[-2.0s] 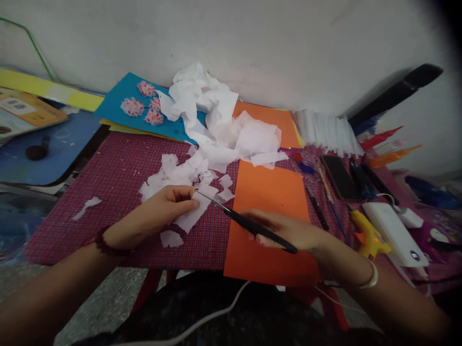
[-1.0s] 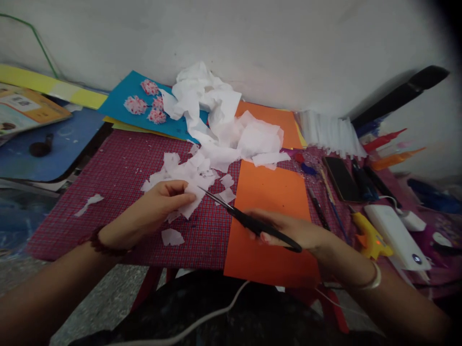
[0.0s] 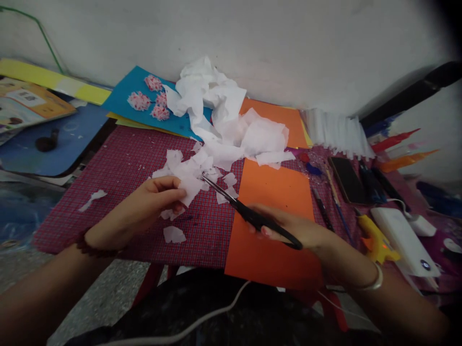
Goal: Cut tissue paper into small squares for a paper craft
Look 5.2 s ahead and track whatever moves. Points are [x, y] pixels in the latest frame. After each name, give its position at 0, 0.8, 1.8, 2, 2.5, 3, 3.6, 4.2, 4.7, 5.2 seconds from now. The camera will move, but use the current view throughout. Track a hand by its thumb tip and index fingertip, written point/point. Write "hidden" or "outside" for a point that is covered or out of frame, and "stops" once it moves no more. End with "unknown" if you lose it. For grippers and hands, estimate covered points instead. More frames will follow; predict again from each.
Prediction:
black-handled scissors: [245, 211] [242, 216] [245, 217] [246, 221] [249, 220] [278, 190] [293, 189] [340, 173] [357, 172] [298, 215]
pile of cut tissue squares: [182, 167] [182, 167] [182, 167] [182, 167] [190, 179] [195, 184] [184, 172] stops
folded white tissue strip: [275, 158] [275, 158] [275, 158] [275, 158] [275, 158] [275, 158] [275, 158] [273, 155] [273, 151] [205, 161]
left hand: [189, 195]/[180, 196] [197, 190]/[187, 196] [174, 198]/[179, 187] [178, 236]/[175, 236] [200, 198]/[208, 181] [202, 186]/[212, 166] [215, 190]/[218, 193] [269, 157]/[265, 156] [279, 158]/[274, 153] [208, 184]/[210, 169]
right hand: [259, 235]/[238, 217] [252, 242]/[234, 219] [262, 237]/[251, 233] [263, 245]/[251, 232] [261, 242]/[242, 223] [300, 206]/[274, 211] [304, 201]/[275, 199] [344, 186]/[311, 177] [353, 185]/[321, 178] [316, 240]/[272, 210]

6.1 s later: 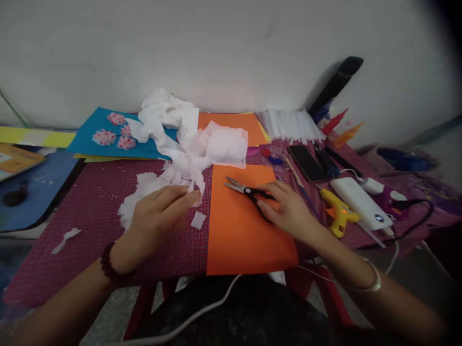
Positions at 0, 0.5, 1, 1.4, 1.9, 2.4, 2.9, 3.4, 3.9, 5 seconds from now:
black-handled scissors: [253, 193] [256, 197] [256, 197] [256, 197] [253, 193] [208, 195] [201, 191] [202, 192] [200, 195] [194, 192]
folded white tissue strip: [195, 184] [210, 193] [251, 192] [219, 181] [157, 164] [176, 185] [178, 185] [163, 178] [175, 195] [171, 184]
narrow ragged tissue strip: hidden hidden [204, 203] [193, 214] stops
left hand: [184, 203]/[198, 198] [190, 205]/[193, 171] [212, 201]/[214, 188] [225, 194]/[221, 193] [157, 172]/[154, 169] [171, 187]/[171, 188] [172, 191]/[172, 194] [156, 175]/[150, 179] [176, 185]/[170, 190] [170, 186]/[169, 186]
right hand: [258, 203]/[252, 192] [218, 187]/[213, 185] [255, 191]/[244, 188] [252, 191]/[245, 170] [256, 205]/[252, 189] [217, 210]/[210, 199] [207, 206]/[204, 196] [211, 207]/[210, 204] [204, 212]/[201, 200] [204, 205]/[203, 202]

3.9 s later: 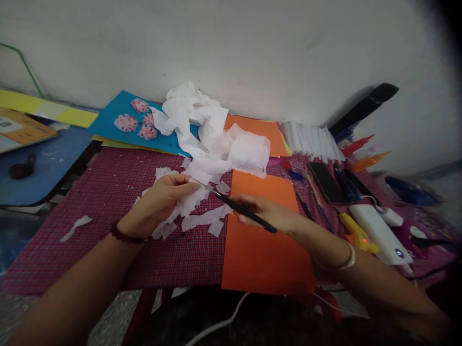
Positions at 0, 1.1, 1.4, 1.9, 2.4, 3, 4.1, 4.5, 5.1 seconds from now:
black-handled scissors: [232, 204] [229, 200] [230, 198] [232, 202] [236, 203] [230, 200] [224, 199] [233, 196] [240, 191]
folded white tissue strip: [193, 195] [190, 183] [190, 178] [187, 180] [189, 179] [194, 187] [187, 180] [192, 173] hidden
left hand: [203, 187]/[194, 191] [198, 187]/[195, 187] [195, 183]/[194, 181] [194, 184]/[190, 182] [195, 181]/[192, 181] [201, 188]/[196, 187] [192, 185]/[187, 190] [195, 179]/[184, 179] [181, 174]/[176, 179]
right hand: [233, 222]/[224, 207] [239, 216]/[226, 209] [237, 211]/[228, 210] [245, 216]/[235, 217] [249, 220]/[236, 217] [237, 216]/[232, 212] [234, 214]/[221, 205] [231, 210]/[223, 199] [250, 203]/[245, 209]

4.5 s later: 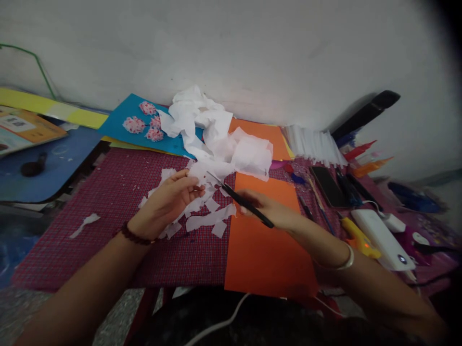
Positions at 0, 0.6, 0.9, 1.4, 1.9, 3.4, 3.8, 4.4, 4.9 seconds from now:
narrow ragged tissue strip: [210, 218] [210, 218] [210, 218] [210, 218] [210, 218] [208, 191] [203, 188] [195, 169] [201, 177]
left hand: [201, 181]/[190, 180] [187, 175]/[182, 180] [193, 179]/[190, 181] [196, 184]/[193, 188] [197, 185]/[200, 179] [213, 191]/[207, 196] [204, 193]/[201, 197] [190, 177]/[184, 180] [202, 185]/[196, 188]
right hand: [235, 212]/[227, 200] [254, 205]/[248, 211] [247, 221]/[234, 217] [237, 216]/[232, 215] [257, 216]/[245, 222] [250, 227]/[233, 201] [244, 217]/[228, 202] [256, 211]/[234, 206] [251, 214]/[230, 209]

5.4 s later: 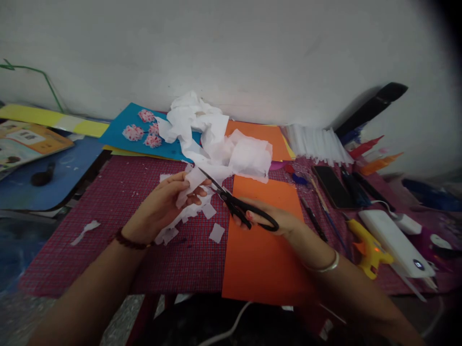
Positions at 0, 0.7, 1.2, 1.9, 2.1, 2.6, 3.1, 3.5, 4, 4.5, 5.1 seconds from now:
black-handled scissors: [231, 201] [239, 198] [238, 206] [236, 201] [237, 202] [236, 207] stops
narrow ragged tissue strip: [191, 182] [190, 179] [194, 180] [198, 187] [198, 188] [196, 188] [191, 181] [196, 188] [199, 191] stops
left hand: [191, 185]/[193, 181] [193, 183]/[185, 183] [194, 183]/[189, 187] [200, 192]/[194, 192] [198, 193]/[189, 193] [199, 194]/[192, 197] [191, 188]/[185, 188] [199, 194]/[193, 192] [201, 195]/[195, 193] [202, 193]/[196, 193] [203, 191]/[198, 195]
right hand: [247, 217]/[236, 218] [265, 206]/[230, 212] [254, 224]/[241, 221] [246, 216]/[238, 215] [250, 219]/[238, 215] [249, 225]/[239, 220] [250, 229]/[234, 220] [250, 228]/[233, 218] [241, 230]/[229, 217] [240, 229]/[231, 214] [242, 226]/[235, 218]

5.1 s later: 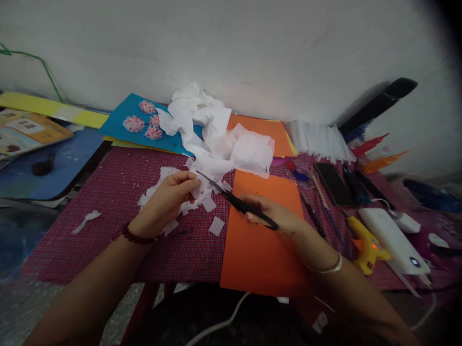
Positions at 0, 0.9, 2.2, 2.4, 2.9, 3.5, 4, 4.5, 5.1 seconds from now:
black-handled scissors: [235, 201] [236, 199] [236, 201] [236, 201] [240, 197] [237, 205] [236, 206] [245, 198] [271, 171]
narrow ragged tissue strip: [200, 184] [197, 181] [197, 178] [182, 162] [192, 173] [198, 185] [197, 184] [197, 179] hidden
left hand: [203, 184]/[198, 188] [200, 186]/[194, 183] [199, 183]/[193, 184] [184, 171]/[177, 172] [191, 181]/[185, 180] [201, 186]/[193, 187] [199, 187]/[194, 183] [194, 177]/[189, 176] [219, 192]/[229, 188]
right hand: [242, 219]/[235, 212] [242, 215]/[239, 210] [242, 221]/[229, 205] [249, 221]/[234, 212] [268, 207]/[234, 214] [247, 224]/[236, 214] [246, 226]/[238, 215] [270, 217]/[248, 215] [290, 180]/[263, 182]

